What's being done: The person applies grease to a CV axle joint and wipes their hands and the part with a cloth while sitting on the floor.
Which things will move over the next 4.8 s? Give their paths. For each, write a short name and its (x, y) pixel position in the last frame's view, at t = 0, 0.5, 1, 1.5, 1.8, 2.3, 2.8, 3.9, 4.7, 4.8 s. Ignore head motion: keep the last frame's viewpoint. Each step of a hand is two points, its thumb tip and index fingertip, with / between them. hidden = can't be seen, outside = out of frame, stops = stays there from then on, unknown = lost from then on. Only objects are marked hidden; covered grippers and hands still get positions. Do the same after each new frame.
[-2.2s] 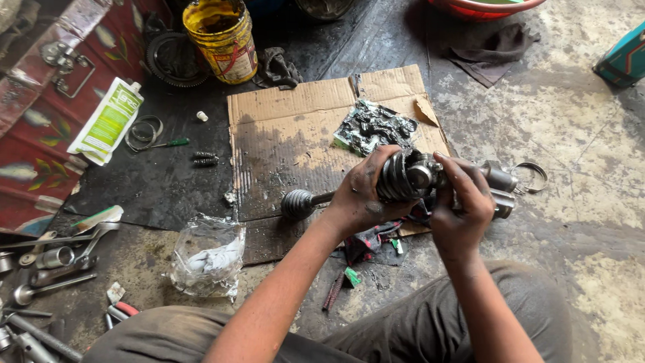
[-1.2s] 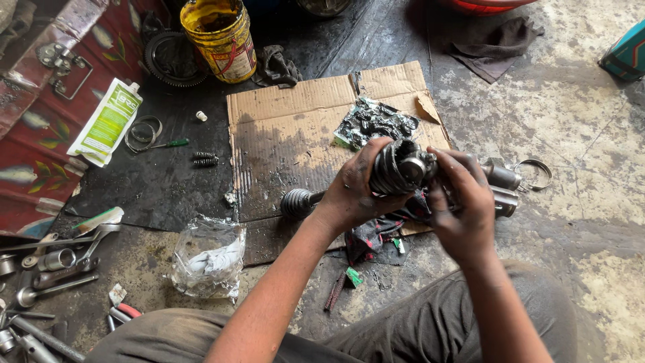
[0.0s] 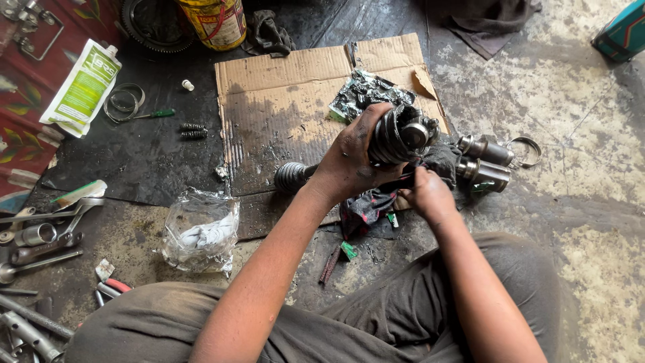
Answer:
CV axle with ribbed black rubber boots: (355, 159) (353, 165) (360, 170) (361, 172) (358, 172) (355, 172) (354, 172) (354, 172) (349, 163) (348, 162)
small steel roller ring: hidden hidden (459, 138) (447, 140) (453, 140) (448, 137) (429, 146) (424, 156) hidden hidden
left hand: (409, 166)/(394, 107) (407, 172)/(396, 119) (410, 192)/(417, 137) (401, 201)/(416, 141) (401, 203)/(416, 142) (399, 203)/(415, 141) (398, 203)/(413, 141) (402, 198)/(411, 142) (392, 180)/(391, 109) (390, 176)/(391, 107)
right hand: (404, 194)/(413, 179) (408, 191)/(409, 177) (467, 139)/(464, 125) (457, 138)/(450, 130) (458, 139)/(448, 125) (457, 138)/(447, 127) (436, 158)/(433, 145) (456, 178)/(426, 154) (387, 200)/(390, 188) (369, 204)/(367, 190)

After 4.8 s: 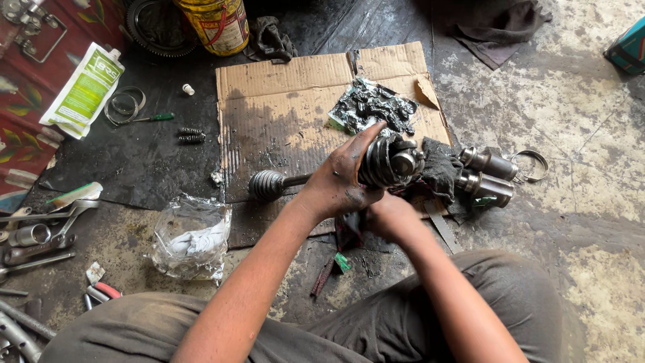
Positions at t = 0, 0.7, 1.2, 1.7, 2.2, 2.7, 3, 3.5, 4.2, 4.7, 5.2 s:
CV axle with ribbed black rubber boots: (337, 175) (324, 179) (327, 182) (318, 191) (314, 188) (312, 189) (298, 190) (291, 188) (291, 188) (293, 192) (298, 189)
dark grey cloth with red pattern: (353, 228) (435, 164) (381, 197) (375, 205) (383, 186) (470, 173) (465, 170) (396, 178) (336, 226) (395, 193) (366, 195)
left hand: (381, 190)/(383, 119) (377, 193)/(379, 133) (372, 207)/(382, 167) (386, 178)/(380, 153) (378, 201)/(370, 173) (363, 197)/(376, 173) (341, 193)/(356, 160) (382, 173)/(393, 146) (463, 261)/(494, 250) (345, 201)/(337, 165) (338, 198)/(335, 184)
right hand: (365, 214)/(363, 200) (472, 147)/(459, 148) (394, 210)/(387, 176) (394, 164)/(394, 156) (393, 196)/(395, 186) (541, 151)/(494, 120) (541, 151)/(492, 117) (429, 168)/(414, 151) (386, 180)/(374, 177) (382, 173)/(376, 162) (364, 168)/(349, 157)

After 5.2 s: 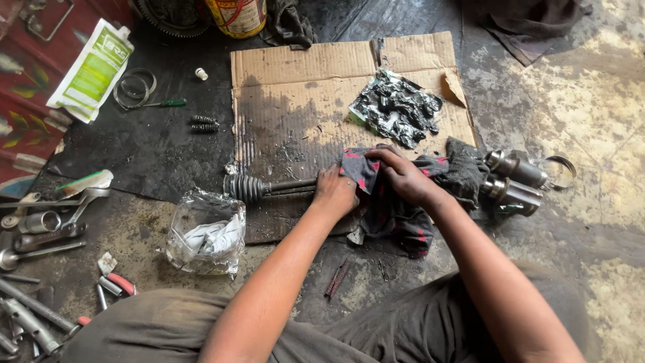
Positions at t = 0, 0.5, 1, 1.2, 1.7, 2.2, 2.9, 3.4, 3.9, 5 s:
CV axle with ribbed black rubber boots: (312, 185) (318, 173) (313, 165) (310, 169) (307, 172) (314, 189) (316, 190) (314, 187) (348, 128) (383, 146)
dark grey cloth with red pattern: (393, 200) (400, 199) (389, 175) (389, 185) (418, 212) (428, 196) (397, 181) (393, 172) (428, 169) (401, 188)
left hand: (353, 195)/(350, 181) (347, 171)/(355, 175) (352, 155)/(352, 167) (352, 161)/(356, 166) (334, 151)/(344, 151) (345, 183)/(350, 166) (356, 182)/(358, 171) (359, 169)/(360, 169) (387, 129)/(374, 111) (431, 166)/(415, 97)
right hand: (384, 167)/(369, 155) (400, 171)/(391, 159) (391, 165)/(394, 138) (403, 153)/(399, 154) (419, 189)/(409, 194) (429, 190)/(418, 164) (377, 187)/(376, 163) (414, 181)/(401, 179) (462, 153)/(441, 140) (389, 171)/(377, 154)

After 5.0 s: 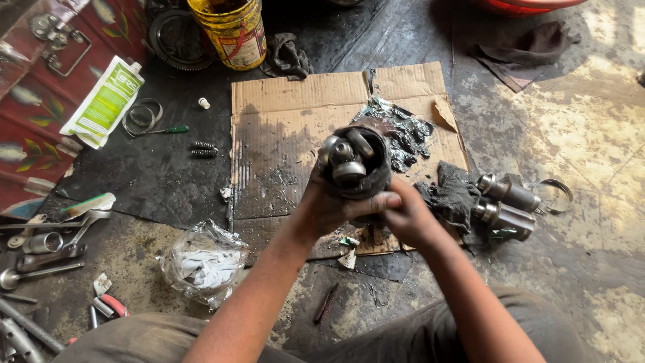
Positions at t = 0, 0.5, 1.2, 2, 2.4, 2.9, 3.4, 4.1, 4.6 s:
CV axle with ribbed black rubber boots: (350, 187) (349, 184) (373, 177) (325, 167) (347, 171) (393, 152) (390, 149) (404, 147) (345, 164)
dark grey cloth with red pattern: (383, 220) (383, 203) (350, 246) (394, 172) (343, 224) (358, 206) (366, 204) (364, 216) (335, 220)
left hand: (399, 205)/(384, 137) (383, 198)/(377, 168) (404, 198)/(402, 165) (351, 162)/(348, 131) (378, 176)/(376, 151) (291, 161)/(337, 142) (279, 167)/(330, 125) (285, 201)/(325, 176) (336, 199)/(325, 162)
right hand: (372, 202)/(359, 186) (371, 206)/(373, 188) (358, 220)/(358, 192) (422, 183)/(410, 166) (348, 200)/(342, 172) (375, 181)/(375, 164) (369, 184)/(370, 166) (373, 186)/(375, 163) (344, 202)/(336, 191)

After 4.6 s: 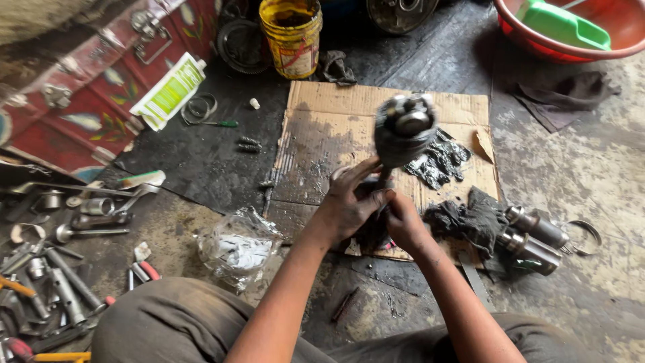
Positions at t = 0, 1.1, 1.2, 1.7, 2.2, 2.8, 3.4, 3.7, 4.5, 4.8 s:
CV axle with ribbed black rubber boots: (388, 169) (369, 200) (342, 191) stops
dark grey cloth with red pattern: (371, 220) (457, 179) (448, 180) (400, 200) (383, 222) (404, 282) (451, 331) (456, 308) (458, 204) (467, 255)
left hand: (393, 189)/(385, 157) (348, 173)/(349, 178) (361, 172)/(359, 172) (378, 183)/(378, 173) (363, 183)/(372, 170) (488, 321)/(526, 344) (432, 171)/(428, 142) (406, 212)/(404, 161) (456, 214)/(419, 142) (487, 297)/(467, 216)
right hand: (383, 204)/(376, 193) (495, 167)/(468, 151) (481, 171)/(455, 155) (406, 198)/(405, 196) (408, 267)/(385, 230) (420, 273)/(420, 249) (405, 303)/(418, 281) (421, 270)/(410, 259) (457, 186)/(452, 168) (465, 218)/(451, 197)

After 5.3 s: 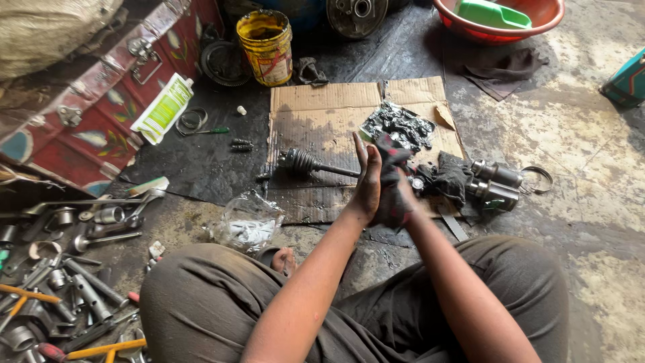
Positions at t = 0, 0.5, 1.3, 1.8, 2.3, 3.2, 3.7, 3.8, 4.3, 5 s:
dark grey cloth with red pattern: (393, 182) (414, 168) (400, 162) (395, 169) (390, 176) (331, 175) (370, 170) (392, 167) (375, 197) (393, 201)
left hand: (368, 148)/(353, 135) (345, 137)/(357, 129) (344, 123)/(342, 126) (378, 155)/(375, 147) (367, 151)/(367, 145) (381, 141)/(386, 120) (443, 201)/(473, 156) (437, 183)/(439, 159) (386, 158)/(384, 114) (385, 194)/(401, 130)
right hand: (392, 166)/(383, 162) (425, 137)/(403, 139) (445, 152)/(408, 135) (416, 165)/(394, 151) (413, 162)/(389, 154) (391, 173)/(379, 170) (400, 165)/(393, 160) (410, 148)/(395, 142) (363, 187)/(359, 177) (381, 207)/(374, 181)

